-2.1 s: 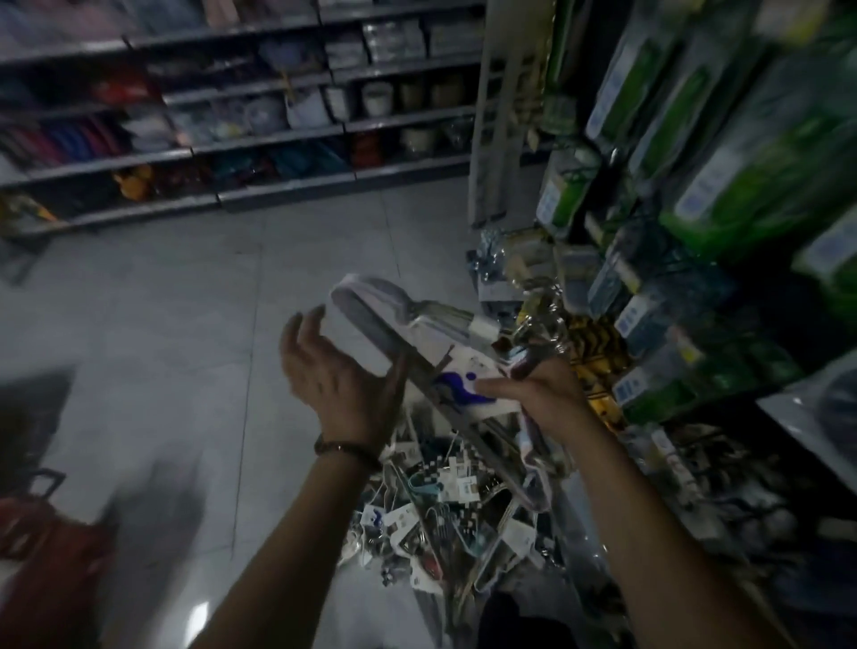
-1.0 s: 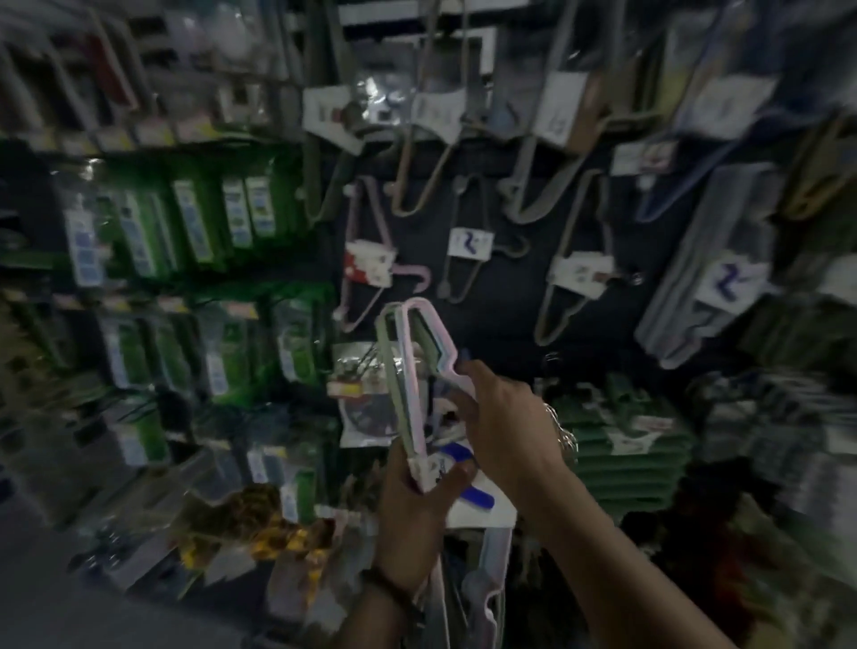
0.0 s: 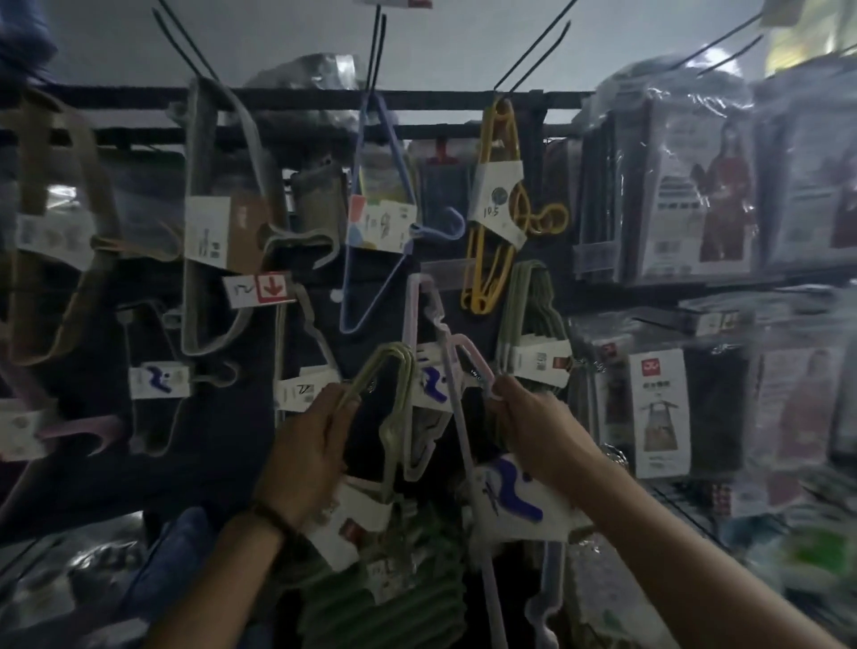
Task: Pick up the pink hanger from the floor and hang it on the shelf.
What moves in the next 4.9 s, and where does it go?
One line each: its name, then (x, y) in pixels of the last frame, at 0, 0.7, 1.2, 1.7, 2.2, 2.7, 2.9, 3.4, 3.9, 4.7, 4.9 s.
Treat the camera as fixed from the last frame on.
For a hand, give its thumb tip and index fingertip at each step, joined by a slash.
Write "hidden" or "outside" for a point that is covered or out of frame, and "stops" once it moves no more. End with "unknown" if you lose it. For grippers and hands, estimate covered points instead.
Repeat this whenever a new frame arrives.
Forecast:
pink and pastel hanger bundle with blue-logo label: (509, 495) (459, 422) (464, 394) (453, 395) (462, 407) (463, 406) (466, 405) (471, 406) (451, 395) (436, 362) (436, 362)
green wire hanger bundle: (355, 511) (384, 448) (409, 432) (404, 439) (408, 437) (394, 370) (403, 363) (430, 342) (406, 367) (517, 421) (559, 405)
left hand: (353, 402)/(367, 407) (413, 389)/(421, 366) (417, 381)/(425, 352) (411, 380)/(419, 366) (418, 374)/(432, 358) (408, 296)/(420, 280) (420, 277)/(424, 285) (417, 254)/(437, 267) (401, 269)/(427, 275) (509, 327)/(512, 362) (528, 308)/(540, 340)
right hand: (503, 418)/(498, 400) (457, 348)/(464, 343) (467, 332)/(475, 335) (457, 338)/(467, 337) (460, 350)/(466, 339) (468, 341)/(471, 342) (473, 341)/(473, 339) (468, 373)/(477, 360) (454, 328)/(455, 328) (555, 319)/(531, 345) (552, 342)/(551, 327)

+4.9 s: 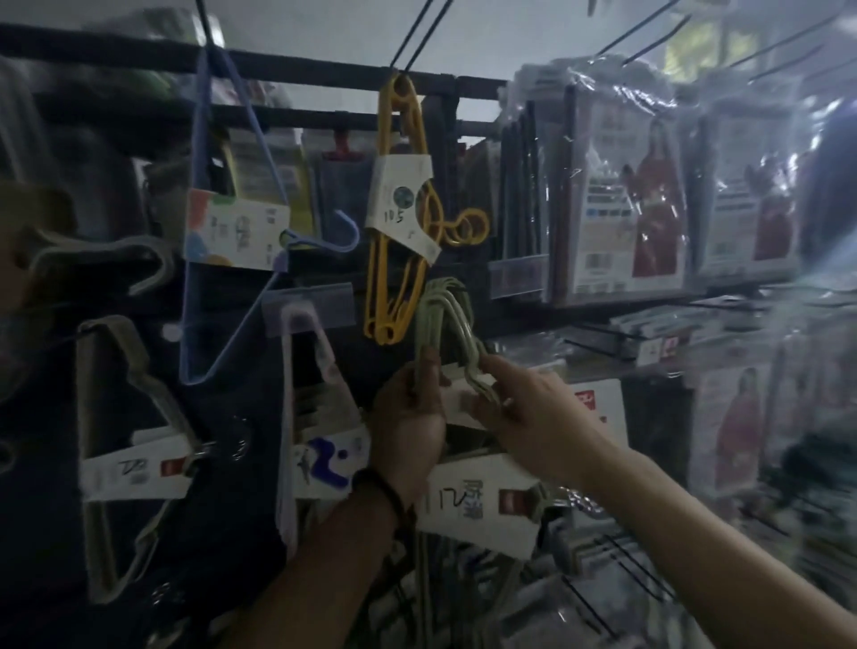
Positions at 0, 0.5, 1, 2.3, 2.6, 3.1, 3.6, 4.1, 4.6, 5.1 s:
green wire hanger bundle: (475, 495) (516, 454) (509, 428) (472, 400) stops
left hand: (431, 350)/(451, 392) (491, 314)/(490, 289) (493, 308)/(495, 275) outside unknown
right hand: (465, 397)/(466, 372) (523, 375)/(521, 358) (521, 354)/(531, 356) outside unknown

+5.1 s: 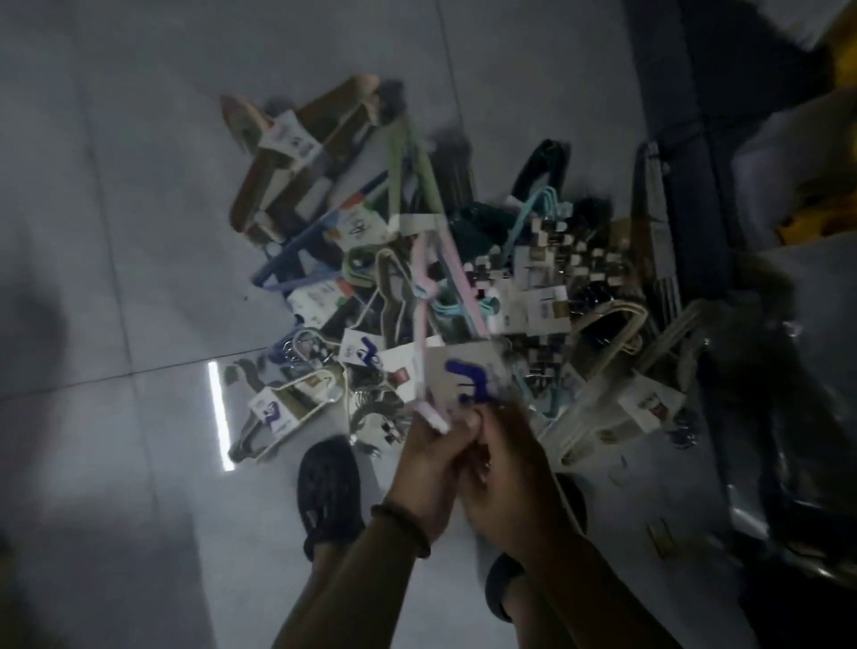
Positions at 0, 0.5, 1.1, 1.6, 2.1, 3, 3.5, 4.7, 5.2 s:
pink and pastel hanger bundle with blue-logo label: (458, 372) (402, 369) (403, 366) (384, 340) hidden hidden hidden hidden hidden
beige wire hanger bundle: (403, 371) (433, 409) (437, 426) (321, 341) hidden hidden hidden hidden hidden
left hand: (477, 417)/(478, 392) (411, 395)/(413, 400) (421, 404)/(431, 395) (346, 402)/(334, 346) unknown
right hand: (455, 437)/(450, 412) (442, 433)/(458, 392) (425, 393)/(466, 370) (365, 429)/(464, 254) unknown

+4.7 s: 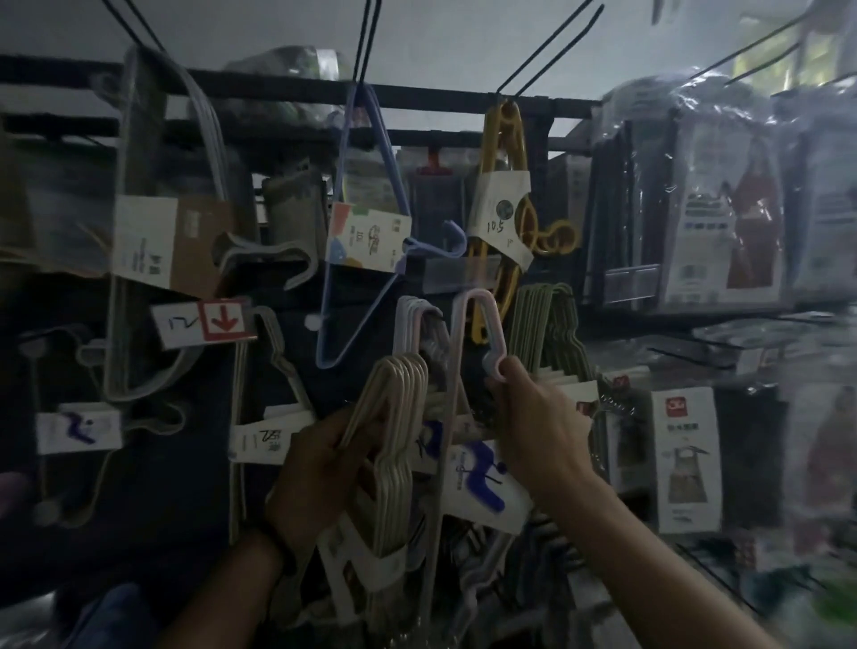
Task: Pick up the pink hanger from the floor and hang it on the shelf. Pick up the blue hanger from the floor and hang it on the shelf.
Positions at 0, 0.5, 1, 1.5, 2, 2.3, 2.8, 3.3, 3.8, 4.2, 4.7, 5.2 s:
pink and pastel hanger bundle with blue-logo label: (479, 479) (458, 452) (441, 458) (448, 462) (448, 462) (448, 462) (448, 462) (448, 462) (448, 462) hidden hidden hidden
beige wire hanger bundle: (368, 533) (364, 510) (365, 521) (299, 557) (160, 553) (191, 549) (247, 460) (263, 426) (252, 448) hidden hidden hidden
left hand: (382, 416)/(393, 413) (368, 408)/(390, 394) (336, 413)/(346, 424) (245, 385)/(212, 354) (172, 368)/(151, 288) (198, 428)/(173, 346) (253, 469)/(220, 384) (280, 443)/(232, 366) outside/(103, 633) unknown
right hand: (492, 385)/(497, 374) (470, 379)/(477, 363) (451, 383)/(465, 376) (305, 433)/(302, 399) (237, 432)/(249, 372) (252, 434)/(259, 377) (272, 393)/(274, 344) (282, 378)/(283, 385) (185, 550)/(173, 543) unknown

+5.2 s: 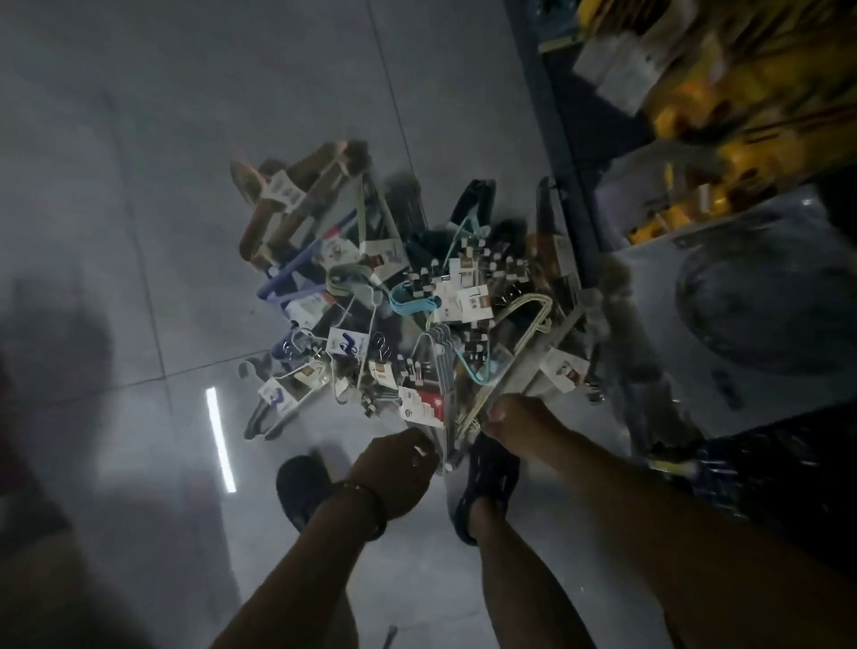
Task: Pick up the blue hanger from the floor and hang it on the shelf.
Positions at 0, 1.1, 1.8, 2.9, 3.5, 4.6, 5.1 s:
grey plastic hanger bundle with red and white label: (423, 404) (453, 420) (463, 384) (400, 321) (399, 336) (372, 316) (336, 314)
light blue plastic hanger bundle: (449, 301) (449, 301) (449, 301) (449, 301) (449, 301) (440, 296) (444, 281)
metal clip hanger bundle: (473, 302) (473, 302) (473, 302) (474, 280) (507, 313) (561, 342) (561, 342)
left hand: (432, 451)/(433, 449) (412, 387)/(416, 362) (421, 329)/(424, 318) (391, 325)/(382, 318) (394, 340)/(389, 338) (358, 327)/(355, 318) (311, 309)/(302, 316)
right hand: (483, 427)/(494, 432) (450, 367)/(466, 373) (461, 339)/(472, 345) (456, 289)/(483, 271) (527, 341)/(532, 325) (444, 323)/(455, 335) (432, 300)/(439, 307)

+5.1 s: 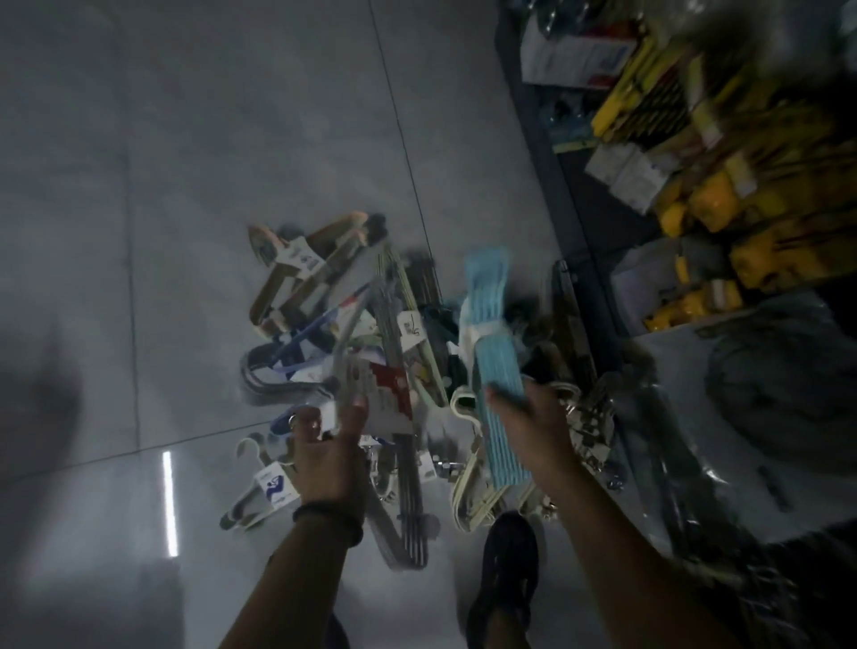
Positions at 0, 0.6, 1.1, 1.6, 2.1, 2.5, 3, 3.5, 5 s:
right hand: (489, 387)/(492, 394) outside unknown

